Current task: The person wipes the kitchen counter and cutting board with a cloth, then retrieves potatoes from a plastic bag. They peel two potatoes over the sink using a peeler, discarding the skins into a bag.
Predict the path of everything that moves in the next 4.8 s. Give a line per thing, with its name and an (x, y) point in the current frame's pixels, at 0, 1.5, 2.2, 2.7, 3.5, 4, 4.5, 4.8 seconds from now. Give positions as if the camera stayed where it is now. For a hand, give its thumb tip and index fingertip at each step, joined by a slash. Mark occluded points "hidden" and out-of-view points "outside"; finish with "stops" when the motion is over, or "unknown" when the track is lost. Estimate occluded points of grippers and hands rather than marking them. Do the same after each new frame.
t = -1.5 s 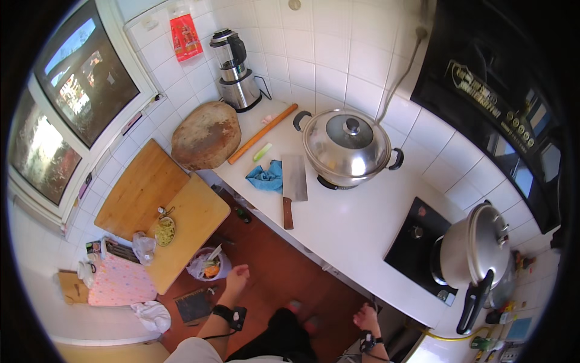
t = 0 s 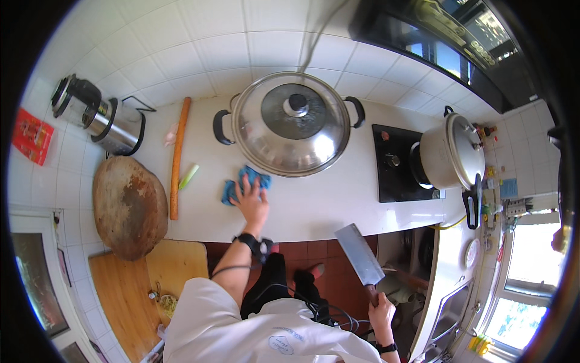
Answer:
blue cloth: (246, 184) (241, 184) (400, 201) (379, 222) (225, 160) (319, 195) (352, 126) (355, 156)
cleaver with wooden handle: (362, 261) (383, 282) (400, 320) (407, 311) (369, 267) (380, 270) (385, 285) (395, 279)
left hand: (264, 191)/(258, 179) (261, 188)/(250, 173) (410, 217)/(408, 202) (371, 228)/(378, 235) (240, 164)/(227, 159) (324, 220)/(326, 204) (360, 144)/(360, 132) (358, 178)/(362, 167)
right hand: (372, 302)/(377, 300) (383, 323)/(388, 320) (382, 352)/(386, 352) (389, 342)/(393, 344) (372, 308)/(378, 311) (370, 314)/(376, 313) (370, 328)/(375, 328) (379, 326)/(388, 321)

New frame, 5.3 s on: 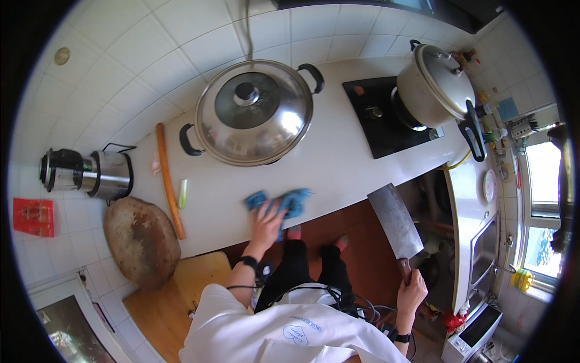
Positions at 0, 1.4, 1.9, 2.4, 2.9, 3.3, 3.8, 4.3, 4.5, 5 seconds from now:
blue cloth: (279, 203) (384, 152) (446, 170) (453, 147) (453, 202) (467, 202) (452, 265) (449, 276) (448, 220) (455, 170)
cleaver with wooden handle: (398, 231) (452, 274) (462, 273) (465, 265) (470, 271) (460, 294) (446, 324) (451, 318) (461, 304) (471, 260)
left hand: (279, 220)/(284, 210) (394, 166)/(393, 151) (443, 187)/(449, 173) (459, 154)/(457, 143) (448, 218)/(456, 211) (462, 212)/(468, 207) (447, 280)/(455, 269) (442, 277)/(444, 282) (442, 229)/(448, 226) (453, 184)/(459, 177)
right hand: (406, 279)/(412, 273) (436, 309)/(442, 307) (449, 303)/(452, 303) (457, 294)/(462, 292) (460, 297)/(465, 296) (447, 322)/(454, 319) (431, 343)/(436, 344) (435, 342)/(441, 341) (446, 329)/(450, 328) (461, 291)/(464, 289)

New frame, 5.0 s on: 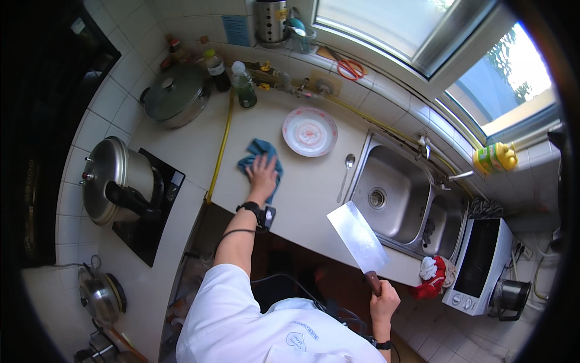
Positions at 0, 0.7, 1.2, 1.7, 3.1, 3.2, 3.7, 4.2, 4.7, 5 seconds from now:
blue cloth: (261, 159) (235, 315) outside outside outside (137, 361) outside outside (138, 354) outside
cleaver with wooden handle: (361, 245) (271, 239) (175, 312) (151, 328) (128, 329) stops
left hand: (274, 173)/(275, 158) (228, 315)/(224, 311) outside outside outside (140, 358)/(129, 356) (131, 358)/(127, 361) outside (143, 355)/(136, 351) outside
right hand: (377, 288)/(379, 284) (317, 241)/(325, 232) (207, 300)/(206, 284) (166, 317)/(164, 307) (157, 326)/(147, 323) (156, 328)/(146, 325) (153, 332)/(144, 328) (148, 339)/(140, 336) (155, 336)/(148, 334) (149, 339)/(143, 337)

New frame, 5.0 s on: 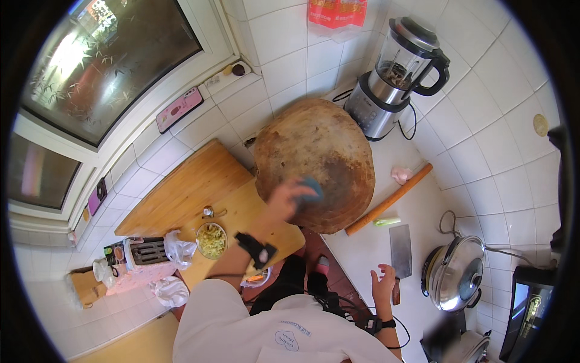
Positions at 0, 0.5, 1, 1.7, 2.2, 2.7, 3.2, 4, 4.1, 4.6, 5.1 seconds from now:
blue cloth: (308, 191) (274, 180) (284, 200) (251, 243) (312, 249) (279, 250) (254, 233) (246, 286) (249, 285) (219, 269) (248, 273)
left hand: (293, 202)/(313, 194) (273, 197)/(292, 190) (284, 217)/(298, 203) (249, 239)/(245, 229) (310, 251)/(314, 238) (288, 252)/(290, 244) (267, 231)/(258, 224) (258, 289)/(258, 284) (257, 293)/(258, 286) (228, 270)/(220, 265) (257, 280)/(261, 275)
right hand: (372, 273)/(379, 267) (371, 280)/(378, 274) (372, 275)/(378, 269) (375, 279)/(380, 274) (355, 276)/(358, 271) (357, 292)/(362, 286) (369, 287)/(381, 266) (376, 281)/(387, 267) (374, 280)/(385, 270) stops

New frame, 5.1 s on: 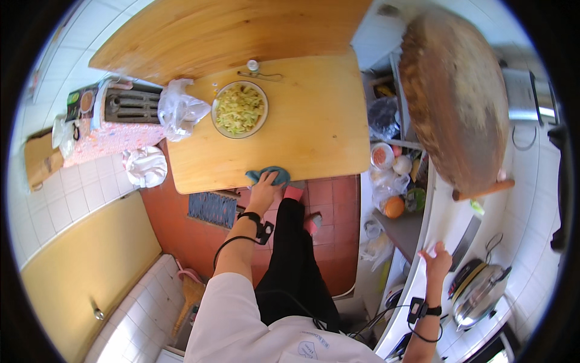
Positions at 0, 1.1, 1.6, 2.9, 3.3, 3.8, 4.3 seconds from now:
blue cloth: (270, 175) (399, 323) (403, 353) outside stops
left hand: (274, 188)/(282, 183) (374, 288)/(384, 287) (407, 321)/(405, 320) (306, 338)/(311, 329) (224, 289)/(229, 280) (170, 259)/(171, 261) (183, 236)/(183, 237)
right hand: (420, 253)/(437, 251) (377, 324)/(420, 287) (389, 332)/(416, 328) outside (332, 361)/(332, 360) (322, 354)/(319, 358) (325, 340)/(325, 344)

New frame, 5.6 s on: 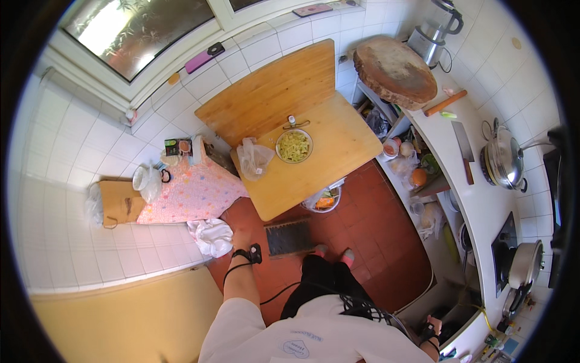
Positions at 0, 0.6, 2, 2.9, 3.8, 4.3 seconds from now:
translucent plastic bag: (255, 158) (255, 155) (292, 220) (356, 184) (318, 128) (322, 141)
small lined trash bin with scraps: (323, 198) (323, 198) (329, 202) (404, 277) (411, 216) (413, 201)
left hand: (249, 230)/(243, 231) (258, 167)/(238, 158) (266, 246)/(263, 243) (329, 170)/(339, 170) (304, 132)/(300, 140) (309, 143)/(305, 145)
right hand: (427, 319)/(428, 323) (400, 357)/outside (336, 214)/(336, 217) (402, 301)/(400, 298) (420, 256)/(415, 257) (415, 243)/(411, 247)

